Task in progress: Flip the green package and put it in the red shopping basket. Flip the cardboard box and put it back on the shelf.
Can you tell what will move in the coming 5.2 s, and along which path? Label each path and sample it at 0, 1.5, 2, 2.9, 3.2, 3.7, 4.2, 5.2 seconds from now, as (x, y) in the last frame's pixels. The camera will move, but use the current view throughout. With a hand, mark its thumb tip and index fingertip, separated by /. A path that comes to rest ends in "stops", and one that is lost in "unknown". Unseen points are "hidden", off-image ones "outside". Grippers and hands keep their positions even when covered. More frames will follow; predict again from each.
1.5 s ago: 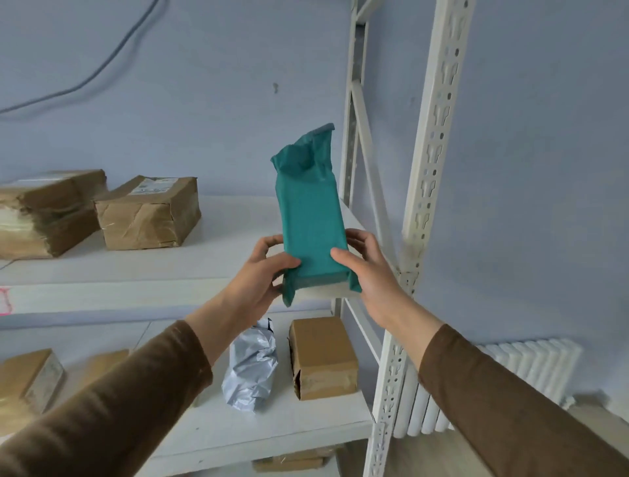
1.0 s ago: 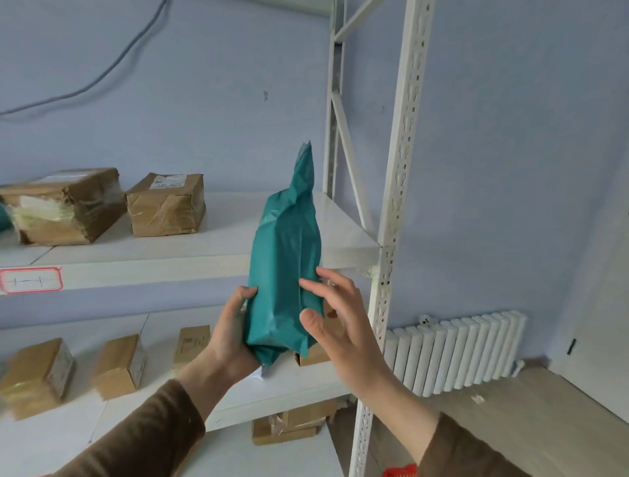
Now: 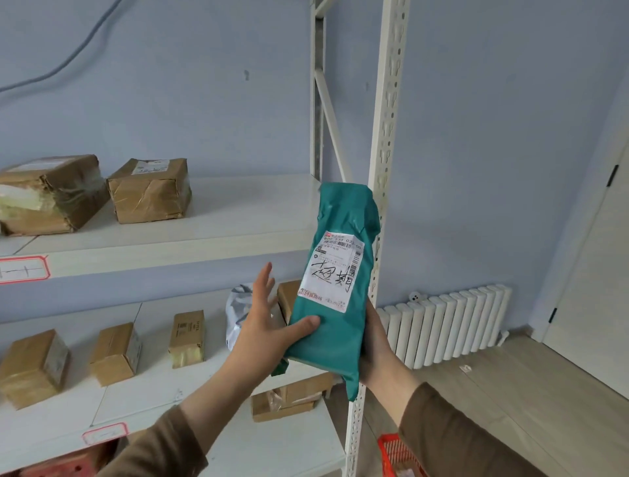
green plastic package: (337, 280) (470, 377) (510, 410) (449, 464) (444, 471) (428, 457) stops
left hand: (322, 318)/(276, 261) (466, 440)/(444, 420) (508, 471)/(486, 462) outside outside outside (430, 433)/(435, 441) (305, 316)/(297, 318)
right hand: (359, 285)/(325, 293) (475, 415)/(468, 418) (518, 468)/outside outside outside outside (445, 432)/(440, 436) (336, 303)/(341, 297)

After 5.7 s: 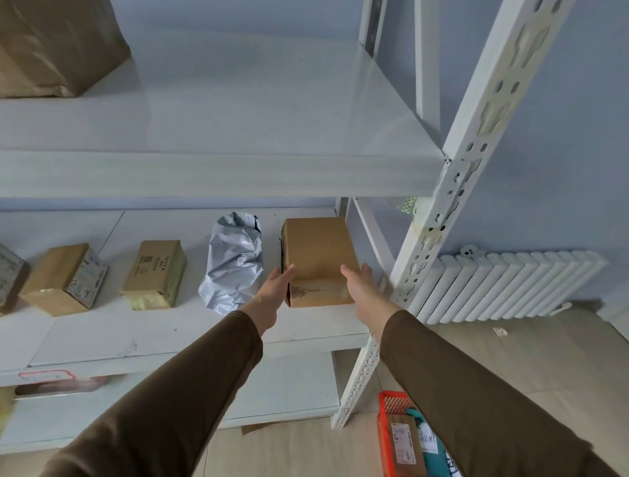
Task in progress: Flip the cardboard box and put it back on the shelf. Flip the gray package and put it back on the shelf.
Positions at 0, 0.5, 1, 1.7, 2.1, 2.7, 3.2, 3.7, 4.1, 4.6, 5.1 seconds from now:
larger cardboard box with white label: (319, 261) (306, 287) (267, 311) (279, 319) (258, 318) (290, 311) (316, 298) (320, 256) stops
left hand: (298, 264)/(283, 267) (260, 292)/(267, 289) (173, 356)/(178, 336) (198, 412)/(206, 370) (201, 346)/(230, 331) (249, 339)/(273, 331) (286, 331)/(300, 333) (305, 268)/(310, 271) (304, 257)/(286, 257) (217, 262)/(202, 251) (202, 280)/(203, 259)
right hand: (345, 263)/(365, 263) (341, 281)/(335, 290) (316, 356)/(307, 340) (313, 407)/(319, 387) (297, 420)/(285, 378) (284, 405)/(307, 346) (331, 332)/(348, 333) (351, 267)/(339, 269) (344, 255)/(358, 243) (247, 264)/(267, 252) (227, 268)/(252, 268)

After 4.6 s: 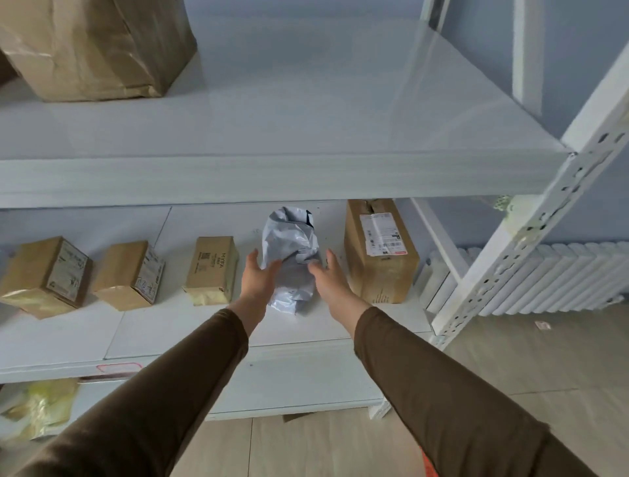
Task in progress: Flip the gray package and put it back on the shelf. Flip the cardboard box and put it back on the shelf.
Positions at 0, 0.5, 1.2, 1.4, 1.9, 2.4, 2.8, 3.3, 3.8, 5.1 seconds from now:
gray plastic package: (290, 258) (292, 266) (321, 322) (319, 311) (289, 295) (290, 309) (293, 261) (296, 255) stops
small cardboard box with yellow tape: (211, 269) (211, 269) (211, 269) (211, 269) (211, 269) (211, 269) (211, 269) (211, 269) (211, 269) (219, 338)
left hand: (279, 260)/(260, 249) (276, 280)/(270, 258) (269, 314)/(287, 307) (263, 311)/(296, 319) (270, 325)/(288, 312) (244, 307)/(267, 307) (281, 274)/(283, 264) (281, 262)/(272, 258) (198, 271)/(182, 255) (175, 428)/(182, 379)
right hand: (309, 262)/(324, 248) (296, 267)/(314, 266) (367, 303)/(341, 311) (341, 322)/(345, 292) (318, 343)/(358, 290) (302, 313)/(314, 319) (310, 267)/(308, 278) (314, 261)/(335, 254) (218, 276)/(235, 256) (248, 371)/(240, 343)

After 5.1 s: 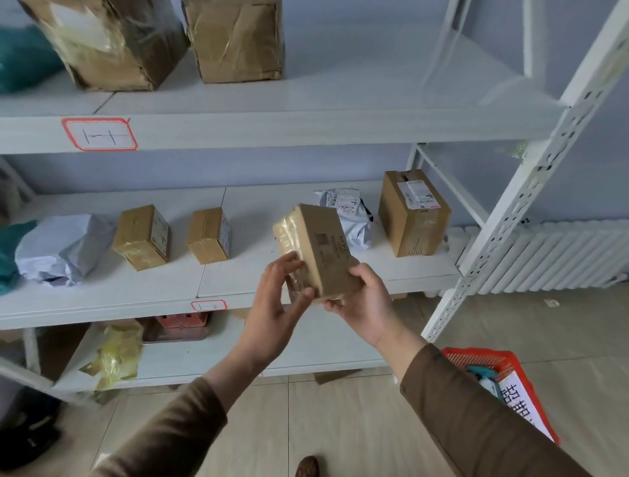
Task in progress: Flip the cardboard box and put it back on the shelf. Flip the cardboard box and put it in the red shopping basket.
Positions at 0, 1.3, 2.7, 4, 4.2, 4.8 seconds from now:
small cardboard box with yellow tape: (316, 252) (273, 239) (277, 215) (280, 220) stops
small cardboard box with white label: (209, 235) (209, 235) (209, 235) (232, 251) (232, 257) (215, 232)
left hand: (311, 288)/(305, 267) (251, 246)/(274, 244) (247, 226)/(240, 209) (188, 239)/(198, 243) (188, 247)/(196, 248) (184, 247)/(210, 242)
right hand: (344, 267)/(330, 257) (278, 250)/(292, 224) (264, 223)/(266, 207) (246, 230)/(225, 261) (248, 238)/(224, 268) (215, 252)/(224, 230)

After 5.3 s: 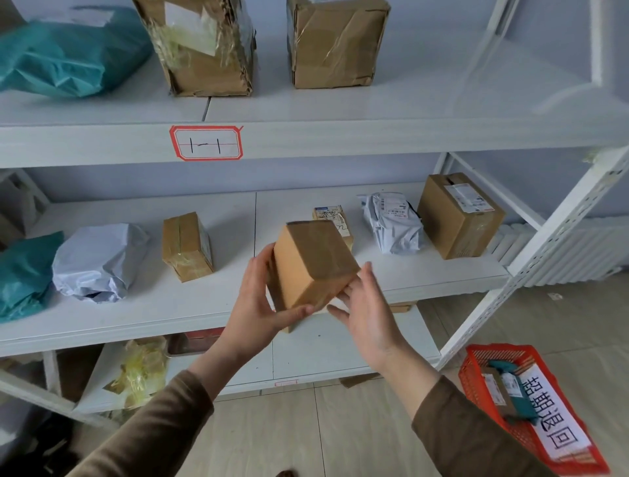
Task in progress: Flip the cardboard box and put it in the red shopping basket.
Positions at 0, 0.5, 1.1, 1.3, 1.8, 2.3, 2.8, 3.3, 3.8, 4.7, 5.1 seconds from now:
small cardboard box with white label: (312, 268) (313, 271) (313, 265) (325, 264) (387, 290) (586, 372) outside outside outside (527, 436) (519, 437)
left hand: (316, 309)/(285, 248) (314, 336)/(287, 258) (304, 291)/(293, 270) (314, 289)/(305, 269) (369, 274)/(383, 263) (555, 348)/(529, 326) outside outside (622, 428)/(608, 424) (506, 444)/(499, 440) (501, 443)/(491, 440)
right hand: (359, 262)/(327, 262) (328, 282)/(335, 250) (322, 289)/(345, 252) (336, 285)/(343, 263) (414, 284)/(435, 268) (589, 391)/(578, 384) outside outside outside (522, 442)/(517, 440) (515, 445)/(510, 442)

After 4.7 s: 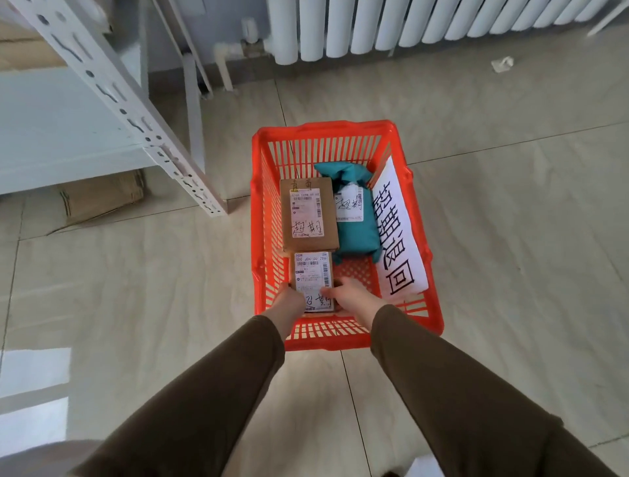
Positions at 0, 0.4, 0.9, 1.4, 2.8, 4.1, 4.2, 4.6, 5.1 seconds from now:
small cardboard box with white label: (313, 281) (310, 284) (302, 291) (302, 291) hidden hidden hidden hidden hidden
left hand: (299, 295)/(297, 289) (301, 292)/(294, 289) (303, 290)/(304, 279) (61, 156)/(103, 152) unknown
right hand: (320, 291)/(323, 286) (318, 294)/(320, 289) (323, 278)/(324, 274) (112, 71)/(172, 112) unknown

